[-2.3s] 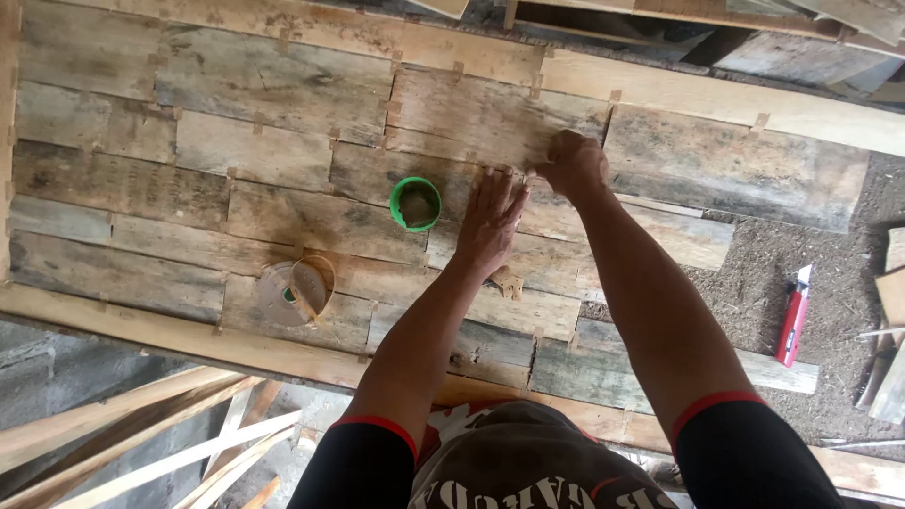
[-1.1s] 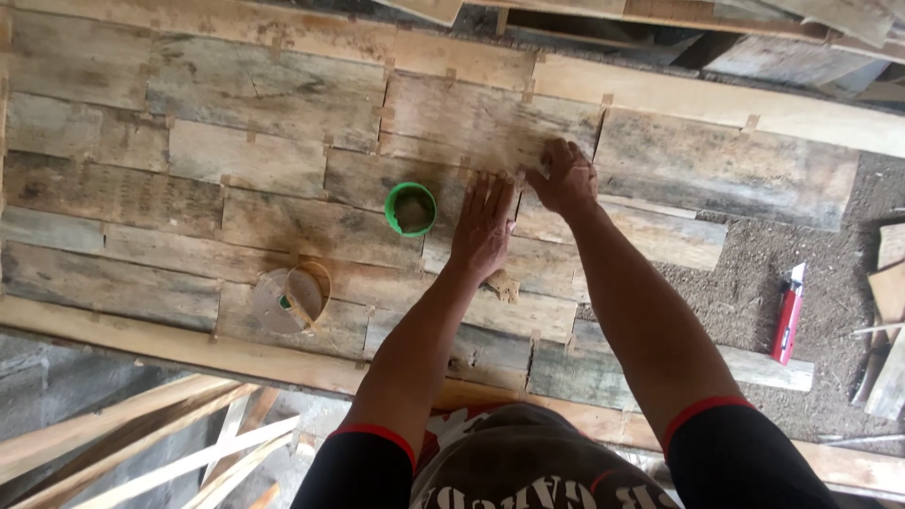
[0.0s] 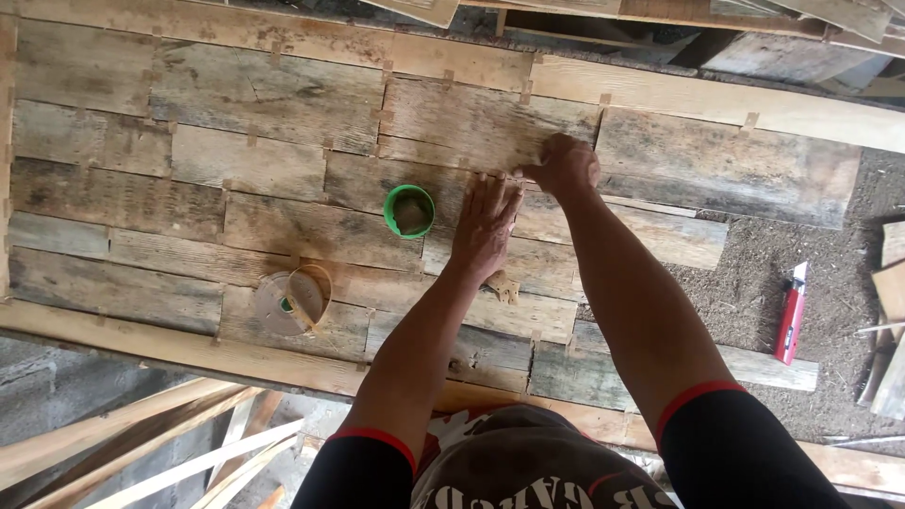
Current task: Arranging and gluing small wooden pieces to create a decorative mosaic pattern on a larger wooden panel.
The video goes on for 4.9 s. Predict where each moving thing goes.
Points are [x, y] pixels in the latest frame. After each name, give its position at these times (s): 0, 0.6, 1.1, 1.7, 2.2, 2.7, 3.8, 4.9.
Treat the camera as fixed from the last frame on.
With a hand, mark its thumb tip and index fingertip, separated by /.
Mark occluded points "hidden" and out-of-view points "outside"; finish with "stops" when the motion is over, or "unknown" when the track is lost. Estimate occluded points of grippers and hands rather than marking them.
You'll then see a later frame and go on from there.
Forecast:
small strip of brown paper tape: hidden hidden hidden hidden [483, 283] [495, 305] [411, 257] [398, 197]
left hand: [505, 224]/[520, 188] [511, 224]/[520, 186] [510, 223]/[506, 177] [499, 207]/[510, 170] [457, 294]/[453, 267] [420, 353]/[403, 323] [406, 252]/[409, 248] [396, 186]/[368, 184]
right hand: [514, 178]/[545, 170] [532, 155]/[547, 155] [522, 192]/[544, 160] [552, 212]/[550, 220] [528, 291]/[507, 275] [512, 299]/[511, 296] [422, 254]/[427, 241] [412, 195]/[421, 182]

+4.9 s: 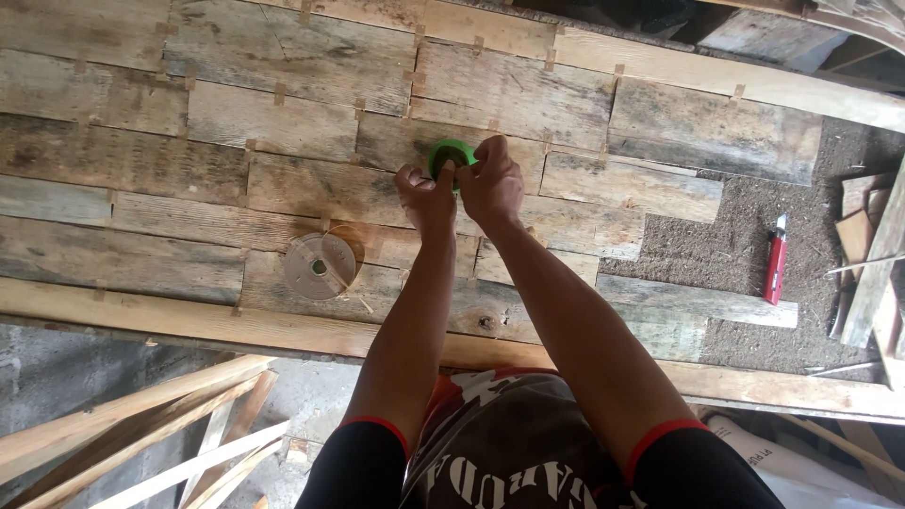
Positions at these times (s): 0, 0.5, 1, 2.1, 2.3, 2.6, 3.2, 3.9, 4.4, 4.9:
small strip of brown paper tape: [455, 171] [457, 168] [460, 168] [448, 173] [451, 174] [475, 193] [555, 197] [545, 199] stops
left hand: [450, 161]/[410, 163] [444, 163]/[419, 150] [449, 168]/[426, 138] [444, 172]/[415, 146] [443, 176]/[415, 148] [470, 197]/[440, 174] [552, 250]/[544, 221] [557, 254]/[547, 223] [560, 256]/[548, 216] [567, 252]/[550, 214]
right hand: [471, 169]/[483, 154] [477, 162]/[490, 150] [492, 158]/[487, 143] [488, 211]/[456, 171] [488, 207]/[468, 172] [490, 189]/[490, 188] [561, 189]/[561, 192] [552, 189]/[555, 189] [549, 188]/[554, 190] [554, 181]/[559, 174]

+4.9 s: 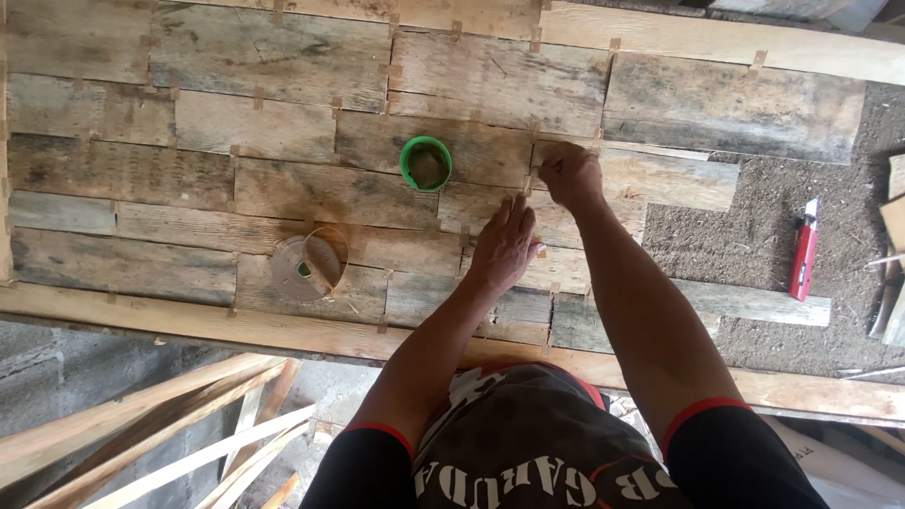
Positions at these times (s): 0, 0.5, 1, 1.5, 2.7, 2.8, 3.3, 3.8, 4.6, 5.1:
short pale wood veneer piece: [537, 267] [537, 267] [537, 267] [537, 267] [525, 265] [524, 267] [514, 272] [503, 264] stops
left hand: [545, 248]/[526, 207] [542, 247]/[525, 208] [542, 242]/[524, 200] [521, 227]/[515, 221] [506, 281]/[500, 275] [502, 281]/[494, 280] [491, 286]/[487, 285] [480, 281]/[484, 285] [460, 280]/[466, 282] [466, 292]/[465, 286]
right hand: [539, 170]/[546, 162] [527, 170]/[544, 168] [532, 190]/[542, 167] [535, 195]/[544, 179] [550, 273]/[547, 269] [551, 277]/[546, 271] [536, 292]/[536, 289] [496, 311]/[496, 296] [481, 305]/[482, 302] [498, 287]/[496, 283]

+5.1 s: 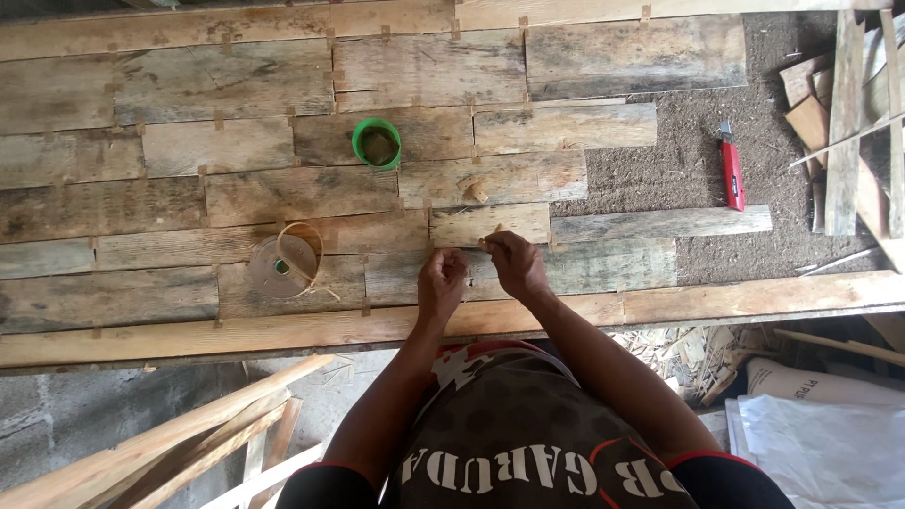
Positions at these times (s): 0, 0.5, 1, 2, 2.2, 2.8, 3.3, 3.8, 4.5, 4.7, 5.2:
small strip of brown paper tape: [478, 245] [459, 225] [413, 195] [380, 138] [379, 146] [384, 149] [378, 148] [374, 148] [370, 151] [367, 151] [378, 158]
left hand: [462, 257]/[460, 254] [459, 243]/[452, 229] [399, 192]/[405, 195] [357, 156]/[349, 139] [374, 148]/[353, 148] [381, 144]/[356, 152] [359, 148]/[333, 152] [368, 149]/[357, 139] [364, 153]/[337, 137] [366, 149]/[340, 132] [372, 155]/[348, 138]
right hand: [490, 243]/[488, 242] [471, 224]/[475, 210] [428, 181]/[424, 177] [389, 131]/[389, 128] [388, 137]/[392, 112] [389, 140]/[395, 113] [388, 138]/[393, 114] [388, 136]/[382, 112] [410, 152]/[373, 133] [402, 175]/[368, 143] [410, 180]/[387, 137]

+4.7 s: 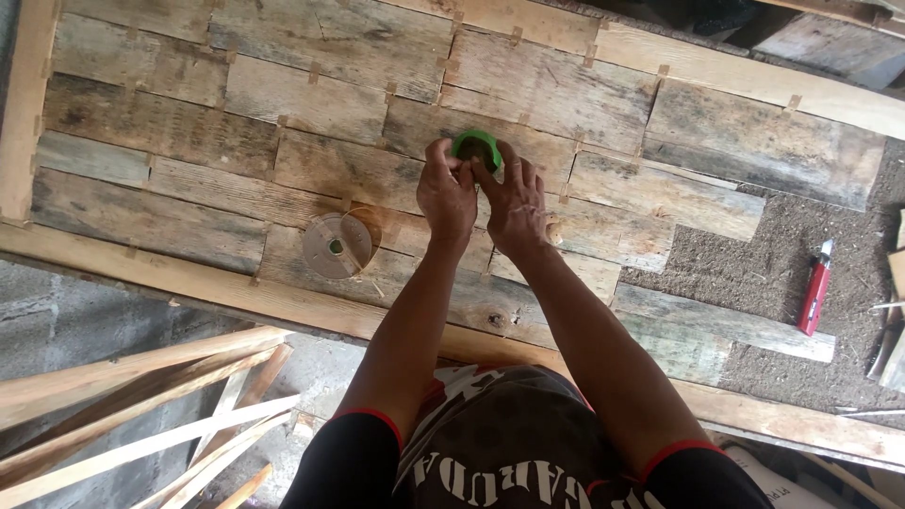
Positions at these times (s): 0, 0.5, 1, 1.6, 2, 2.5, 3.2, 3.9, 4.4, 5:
small strip of brown paper tape: [468, 165] [476, 174] [505, 206] [636, 183] [652, 134] [638, 125] [634, 123] [629, 122] [634, 124] hidden
left hand: [466, 161]/[448, 138] [469, 169]/[452, 146] [501, 209]/[481, 194] [461, 295]/[411, 290] [463, 300]/[406, 295] [465, 296]/[405, 289] stops
right hand: [496, 200]/[473, 158] [501, 206]/[493, 157] [519, 202]/[516, 201] [652, 178]/[647, 180] [665, 133]/[660, 136] [649, 129]/[647, 138] [647, 124]/[646, 131] [641, 117]/[645, 127] [648, 124]/[657, 126] [642, 125]/[638, 124]

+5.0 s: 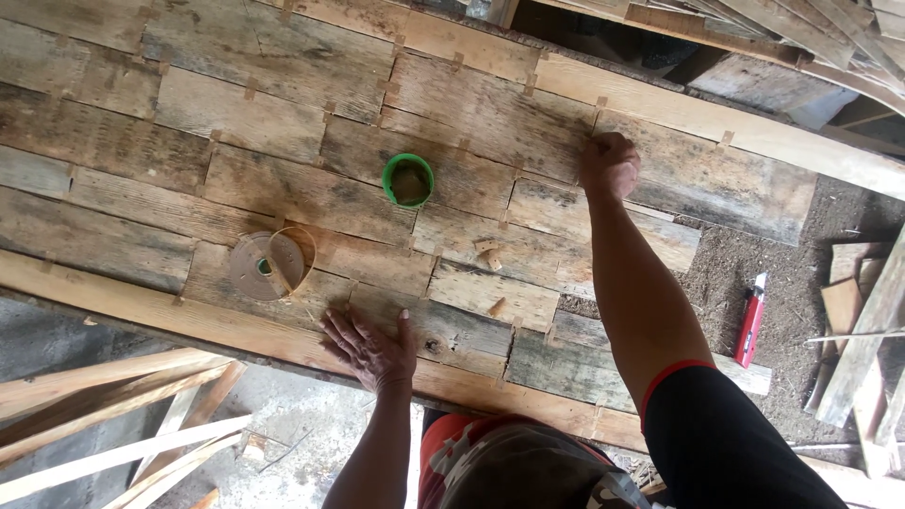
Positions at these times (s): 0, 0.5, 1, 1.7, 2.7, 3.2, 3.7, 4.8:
left hand: [404, 310]/[341, 303] [406, 309]/[342, 302] [407, 309]/[344, 302] [407, 309]/[344, 302] [407, 309]/[346, 302] [407, 309]/[345, 301] [408, 307]/[343, 301] [350, 312]/[260, 295]
right hand: [594, 143]/[591, 143] [591, 141]/[598, 140] [601, 134]/[611, 145] [605, 141]/[617, 147] [583, 139]/[636, 137] [588, 132]/[636, 133] [618, 130]/[630, 132] [362, 217]/[395, 132]

